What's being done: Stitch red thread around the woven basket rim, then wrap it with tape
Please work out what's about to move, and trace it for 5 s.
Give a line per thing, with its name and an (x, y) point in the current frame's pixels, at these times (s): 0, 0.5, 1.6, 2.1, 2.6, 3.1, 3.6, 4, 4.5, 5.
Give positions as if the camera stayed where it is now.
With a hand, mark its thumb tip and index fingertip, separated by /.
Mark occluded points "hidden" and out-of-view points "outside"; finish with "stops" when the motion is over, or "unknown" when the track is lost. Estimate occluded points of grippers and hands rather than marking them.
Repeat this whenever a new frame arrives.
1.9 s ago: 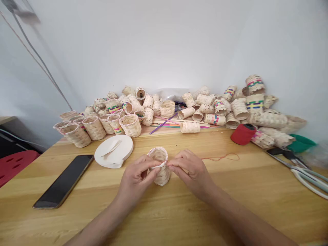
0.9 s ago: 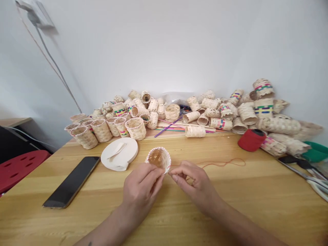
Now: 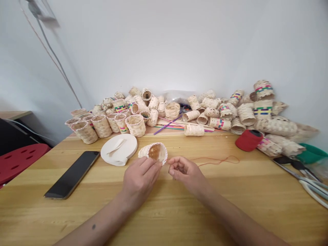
small woven basket with red-stitched rim: (154, 154) (158, 157) (155, 158) (157, 158) (154, 156) (154, 157) (160, 185) (160, 192) (159, 194) (159, 195)
red thread with needle: (215, 162) (216, 160) (213, 162) (187, 176) (206, 151) (205, 150) (184, 159) (204, 159) (175, 189) (178, 153)
left hand: (159, 165)/(161, 166) (163, 170)/(166, 169) (163, 175)/(164, 174) (160, 171)/(162, 173) (159, 172)/(163, 171) (159, 172)/(162, 173) (162, 183)/(163, 188) (159, 186)/(162, 190) (160, 187)/(163, 190) (160, 191)/(163, 195)
right hand: (170, 171)/(169, 165) (175, 163)/(171, 156) (167, 166)/(171, 173) (169, 140)/(171, 148) (163, 163)/(166, 168) (165, 163)/(166, 169) (180, 111)/(180, 118) (225, 96)/(225, 104) (167, 181)/(171, 185) (186, 117)/(188, 121)

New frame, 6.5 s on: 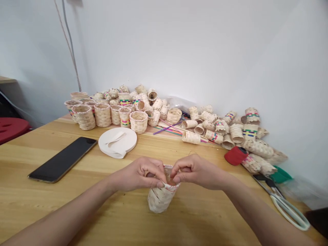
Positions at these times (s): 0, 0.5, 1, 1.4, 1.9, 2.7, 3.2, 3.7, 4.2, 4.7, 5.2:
small woven basket with red-stitched rim: (162, 191) (164, 192) (165, 170) (165, 164) (168, 161) (167, 171) (168, 170) (169, 169) (170, 168) (169, 159) (173, 169)
red thread with needle: (173, 183) (173, 174) (182, 160) (193, 156) stops
left hand: (166, 188)/(168, 192) (165, 189)/(169, 192) (165, 170)/(168, 173) (167, 172)/(166, 170) (163, 170)/(172, 163) (165, 171)/(163, 177) (168, 171)/(167, 178) (167, 173)/(168, 178) (168, 174)/(175, 169) (167, 172)/(171, 171) (171, 176)/(176, 175)
right hand: (173, 182)/(172, 184) (167, 160)/(168, 164) (183, 150)/(181, 145) (172, 170)/(169, 172) (176, 167)/(171, 172) (180, 170)/(177, 179) (181, 170)/(177, 175) (179, 173)/(174, 169) (175, 173)/(172, 175) (175, 170)/(172, 174) (176, 175)/(174, 178)

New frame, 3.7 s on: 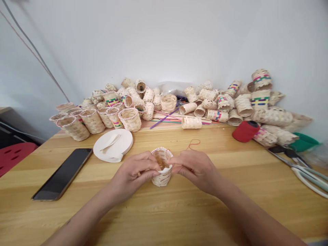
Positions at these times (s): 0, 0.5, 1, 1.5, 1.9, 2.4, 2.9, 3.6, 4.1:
small woven basket with red-stitched rim: (162, 167) (163, 165) (163, 154) (167, 165) (164, 163) (162, 162) (162, 162) (152, 152) (152, 151)
red thread with needle: (193, 143) (193, 143) (193, 143) (193, 143) (179, 162) (195, 142) (195, 142) (189, 145) (189, 143)
left hand: (160, 172)/(163, 177) (160, 173)/(167, 167) (162, 169)/(166, 168) (166, 174)/(171, 172) (162, 165)/(164, 168) (159, 162)/(161, 165) (158, 162)/(160, 165) (156, 166)/(161, 163) (155, 164)/(160, 161)
right hand: (173, 169)/(168, 166) (171, 170)/(169, 171) (170, 165)/(169, 169) (172, 172)/(172, 173) (183, 151)/(178, 145) (174, 159)/(167, 159) (175, 160)/(167, 160) (169, 164)/(166, 168) (167, 165)/(164, 163)

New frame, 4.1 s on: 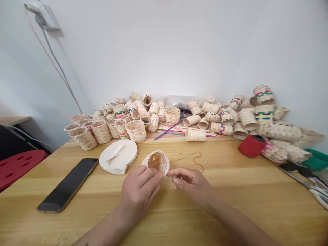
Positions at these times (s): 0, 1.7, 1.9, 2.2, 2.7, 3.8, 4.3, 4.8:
small woven basket with red-stitched rim: (156, 163) (143, 152) (147, 158) (148, 161) (142, 153) (142, 159) (157, 175) (160, 175)
red thread with needle: (194, 156) hidden hidden (175, 173) (174, 170) hidden (179, 179) (202, 164)
left hand: (159, 178)/(165, 175) (147, 163)/(150, 162) (150, 171)/(154, 170) (151, 175)/(157, 175) (145, 166)/(149, 165) (146, 162)/(150, 162) (157, 172)/(163, 166) (161, 178)/(164, 185)

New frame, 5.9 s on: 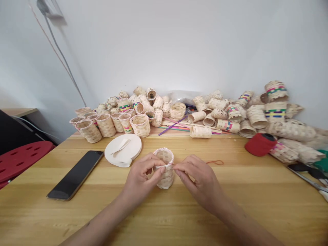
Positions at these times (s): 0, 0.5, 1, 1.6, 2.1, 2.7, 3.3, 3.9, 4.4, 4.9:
small woven basket with red-stitched rim: (164, 167) (164, 166) (164, 166) (161, 156) (163, 158) (163, 158) (164, 160) (145, 145) (153, 152) (153, 152)
red thread with needle: (214, 162) (214, 162) (214, 162) (214, 162) (212, 162) (213, 162) (209, 155) (196, 162) (183, 168) (195, 150)
left hand: (165, 167)/(169, 170) (164, 167)/(168, 169) (164, 167)/(168, 169) (162, 169)/(167, 167) (167, 171)/(171, 172) (167, 171)/(171, 170) (174, 180)/(176, 177) (150, 153)/(151, 155) (159, 166)/(162, 164) (157, 165)/(162, 162)
right hand: (178, 171)/(173, 171) (180, 172)/(172, 170) (180, 172)/(171, 169) (180, 172)/(171, 170) (174, 171)/(174, 175) (175, 169)/(178, 169) (179, 160)/(176, 165) unknown

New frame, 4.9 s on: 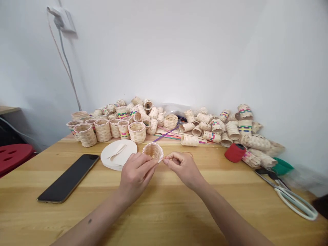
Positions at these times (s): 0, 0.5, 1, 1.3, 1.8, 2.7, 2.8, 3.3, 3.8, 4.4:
small woven basket with red-stitched rim: (153, 154) (151, 153) (147, 152) (150, 153) (158, 157) (160, 161) (160, 167) (170, 177) stops
red thread with needle: (186, 153) (176, 156) (169, 158) (166, 163) (170, 165) (180, 156) (203, 155) (197, 164) (198, 154) (198, 155)
left hand: (156, 164)/(160, 162) (154, 161)/(157, 161) (151, 157)/(153, 157) (154, 160)/(156, 161) (160, 169)/(166, 168) (161, 170)/(164, 172) (162, 169)/(165, 170) (165, 177)/(170, 169) (168, 180)/(171, 178) (166, 179)/(174, 176)
right hand: (164, 161)/(165, 167) (182, 162)/(180, 153) (161, 170)/(162, 176) (157, 186)/(161, 199) (177, 146)/(177, 153) (198, 127)/(197, 138) (215, 137)/(214, 144) (199, 172)/(195, 171) (178, 178)/(176, 180) (182, 179)/(180, 185)

